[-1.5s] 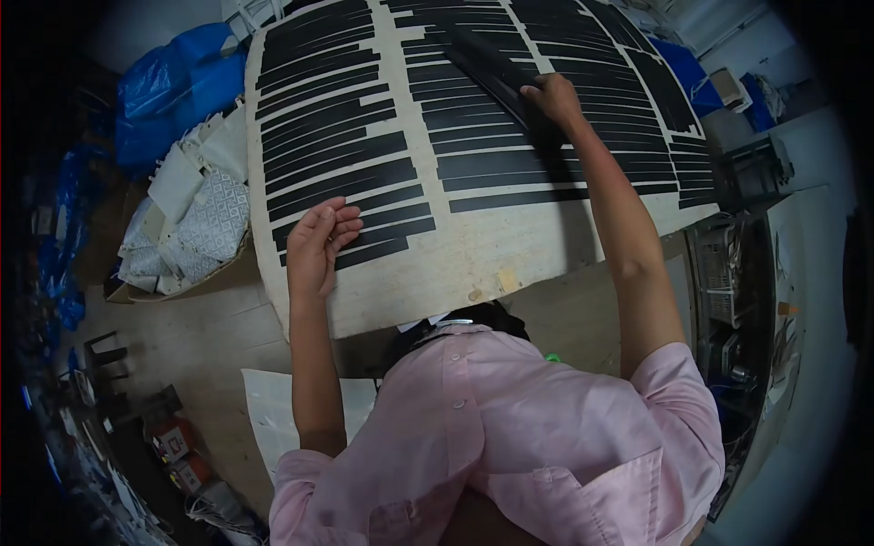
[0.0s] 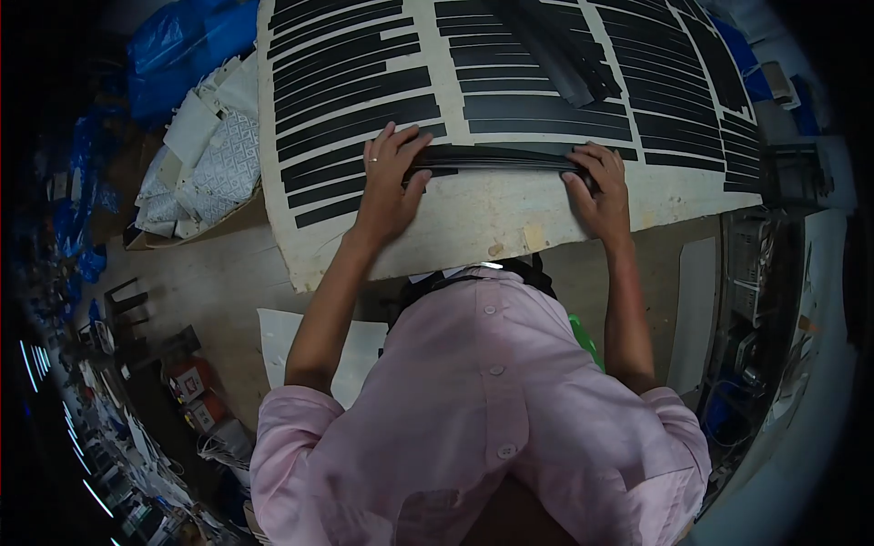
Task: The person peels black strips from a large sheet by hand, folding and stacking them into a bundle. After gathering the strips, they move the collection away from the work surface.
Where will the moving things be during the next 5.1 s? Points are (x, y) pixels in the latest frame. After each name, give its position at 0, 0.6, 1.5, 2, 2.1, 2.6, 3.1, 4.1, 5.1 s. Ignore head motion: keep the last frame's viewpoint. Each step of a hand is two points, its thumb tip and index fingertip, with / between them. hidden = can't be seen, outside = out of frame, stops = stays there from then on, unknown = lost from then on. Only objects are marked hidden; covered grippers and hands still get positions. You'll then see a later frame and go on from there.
small bundle of black strips: (494, 158) (511, 162) (546, 161) (547, 153) (547, 155) (536, 156) (538, 153) (510, 151) (510, 151)
black strip with speckled end: hidden hidden hidden hidden hidden hidden hidden (497, 148) (372, 222)
left hand: (423, 172)/(426, 143) (427, 179)/(436, 145) (444, 169)/(453, 144) (438, 168)/(438, 153) (438, 168)/(437, 155) (436, 177)/(445, 164) (445, 173)/(450, 158) (441, 161)/(443, 152) (271, 282)/(250, 261)
right hand: (572, 174)/(575, 157) (596, 180)/(594, 156) (626, 176)/(620, 153) (638, 167)/(636, 161) (640, 163)/(634, 160) (677, 168)/(669, 163) (635, 167)/(628, 160) (579, 155)/(582, 141) (468, 228)/(444, 189)

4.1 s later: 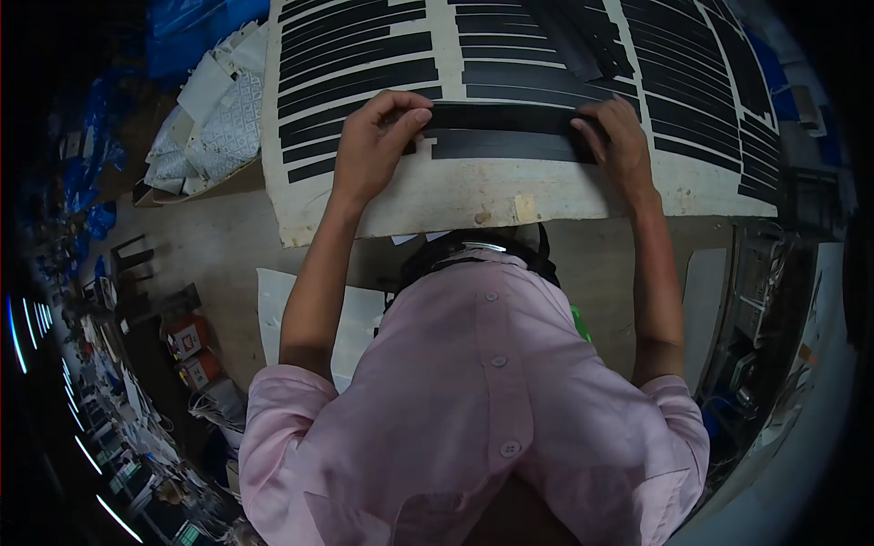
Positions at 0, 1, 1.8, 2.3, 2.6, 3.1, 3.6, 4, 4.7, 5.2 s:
black strip with speckled end: (498, 117) (363, 182) (371, 176) (376, 169) (370, 166) (373, 168) (353, 175) stops
black strip: hidden (412, 178) (410, 216) (392, 172) (383, 169) (382, 170) (354, 188) (355, 190) (376, 190) (365, 186)
left hand: (425, 117)/(429, 109) (252, 230)/(235, 209) (272, 206)/(264, 193) (269, 205)/(265, 191) (267, 204)/(264, 191) (271, 200)/(269, 186) (257, 212)/(271, 206) (271, 213)/(288, 206) (278, 207)/(280, 204) (395, 236)/(369, 171)
right hand: (579, 126)/(582, 111) (447, 187)/(424, 145) (455, 189)/(418, 162) (441, 179)/(412, 159) (429, 157)/(416, 150) (428, 167)/(404, 153) (370, 205)/(348, 188) (370, 201)/(349, 190) (419, 181)/(408, 167) (489, 151)/(483, 131)

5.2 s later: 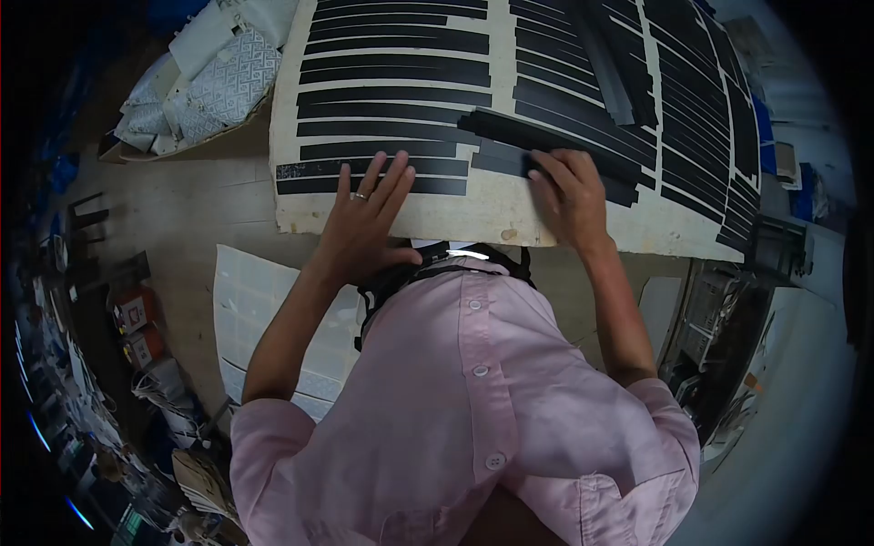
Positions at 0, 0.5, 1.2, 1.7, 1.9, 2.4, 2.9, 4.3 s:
black strip: (526, 160) (530, 165) (354, 193) (334, 198) (334, 196) (351, 194) stops
black strip: hidden hidden hidden hidden hidden (336, 213) (410, 198) (296, 247)
left hand: (423, 241)/(409, 167) (402, 241)/(402, 176) (254, 227)/(274, 210) (270, 213)/(282, 198) (274, 209)/(285, 195) (280, 201)/(288, 192) (326, 203)/(318, 187) (264, 233)/(287, 214)
right hand: (537, 175)/(540, 156) (559, 189)/(560, 167) (352, 211)/(364, 205) (337, 206)/(348, 197) (341, 201)/(350, 194) (390, 209)/(398, 193) (441, 200)/(456, 175) (320, 224)/(347, 238)

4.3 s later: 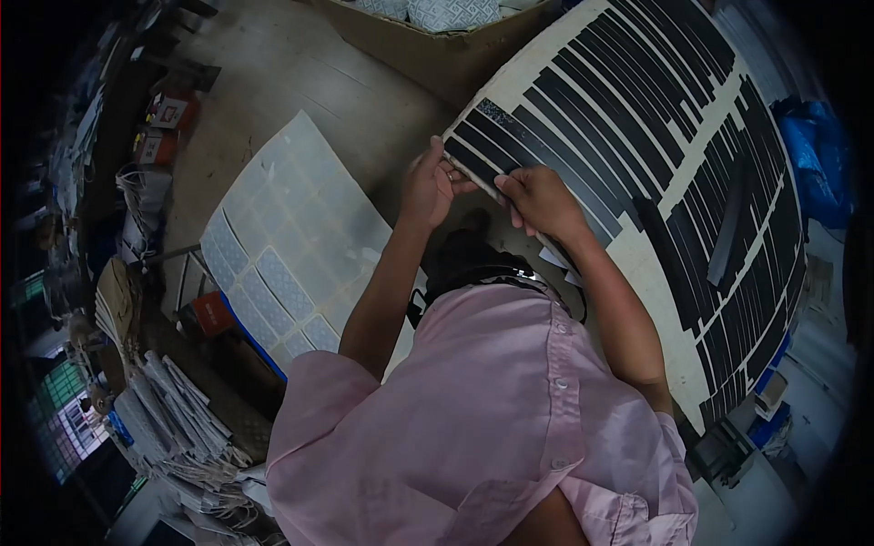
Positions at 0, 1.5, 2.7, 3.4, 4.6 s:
small bundle of black strips: (668, 259) (668, 259) (683, 268) (734, 296) (743, 320)
black strip: (494, 183) (529, 201) (547, 219) stops
black strip: hidden hidden hidden (705, 313) (720, 328)
left hand: (431, 139)/(460, 142) (512, 190)/(515, 180) (648, 292)/(648, 275) (659, 262)/(651, 250) (672, 270)/(673, 255)
right hand: (498, 178)/(509, 208) (576, 253)/(594, 275) (693, 312)/(703, 301) (697, 348)/(699, 348) (727, 352)/(719, 354)

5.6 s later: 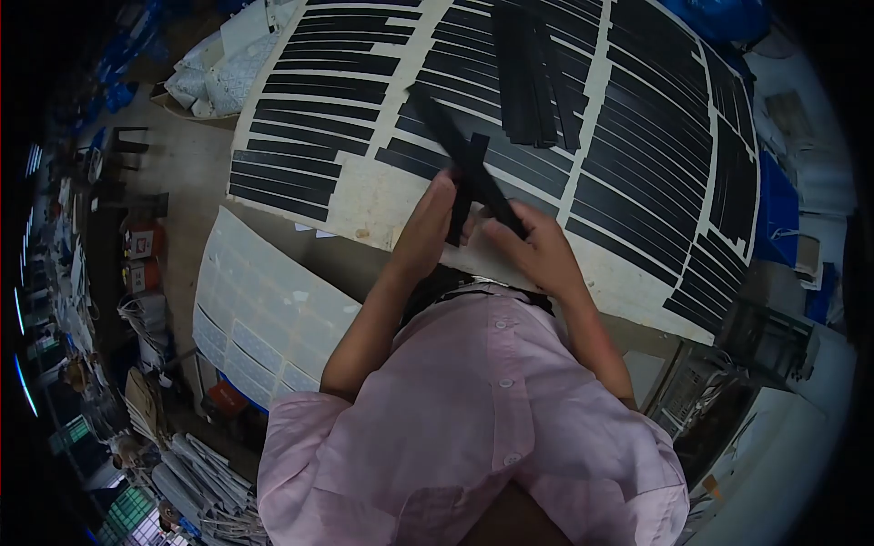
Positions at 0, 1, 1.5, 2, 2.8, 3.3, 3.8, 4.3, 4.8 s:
small bundle of black strips: (468, 161) (444, 216) (413, 200) (329, 245) (385, 199) (395, 193) (366, 208) (361, 224) (367, 245)
black strip: (467, 188) (532, 192) (514, 228) (518, 208) (507, 200) (530, 211) (479, 230) (471, 240) (488, 230)
left hand: (460, 184)/(471, 173) (404, 153)/(441, 165) (407, 174)/(416, 165) (310, 216)/(330, 212) (393, 202)/(387, 183) (399, 203)/(393, 181) (324, 166)/(364, 156) (333, 193)/(359, 191) (334, 194)/(362, 192)
right hand: (494, 219)/(495, 206) (506, 211)/(515, 195) (481, 243)/(482, 235) (493, 221)/(498, 241) (484, 213)/(493, 234) (514, 221)/(531, 222) (446, 247)/(456, 232) (442, 249)/(451, 238) (458, 239)/(462, 248)

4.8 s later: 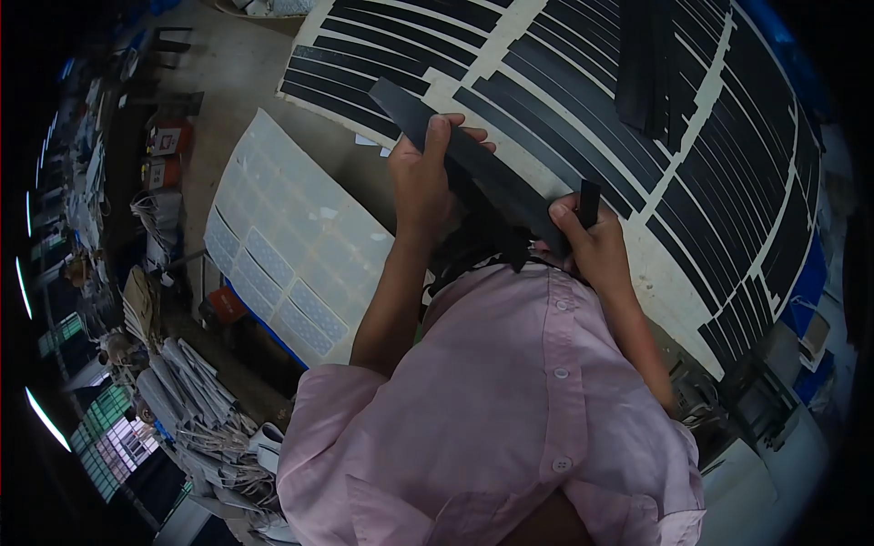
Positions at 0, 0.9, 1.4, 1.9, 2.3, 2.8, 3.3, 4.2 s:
small bundle of black strips: (453, 180) (459, 136) (404, 155) (388, 126) (413, 117) (413, 108) (425, 154) (401, 163)
black strip: (589, 205) (609, 209) (609, 234) (583, 206) (590, 216) (614, 240) (515, 213) (557, 205)
black strip: (475, 161) (515, 157) (509, 164) stops
black strip: hidden hidden (407, 171) (488, 160) (497, 167) (507, 177) (500, 177) (500, 177)
black strip: hidden hidden hidden hidden hidden hidden (439, 164) (469, 169)
left hand: (431, 112)/(460, 119) (463, 141)/(457, 125) (393, 98)/(418, 100) (419, 116)/(416, 117) (439, 118)/(427, 114) (440, 118)/(405, 110) (367, 108)/(410, 95) (405, 157)/(411, 132)
right hand: (555, 204)/(553, 214) (587, 210)/(598, 219) (571, 236)/(584, 233) (551, 211)/(553, 227) (565, 216)/(573, 240) (590, 237)/(612, 257) (478, 224)/(481, 225) (528, 208)/(537, 230)

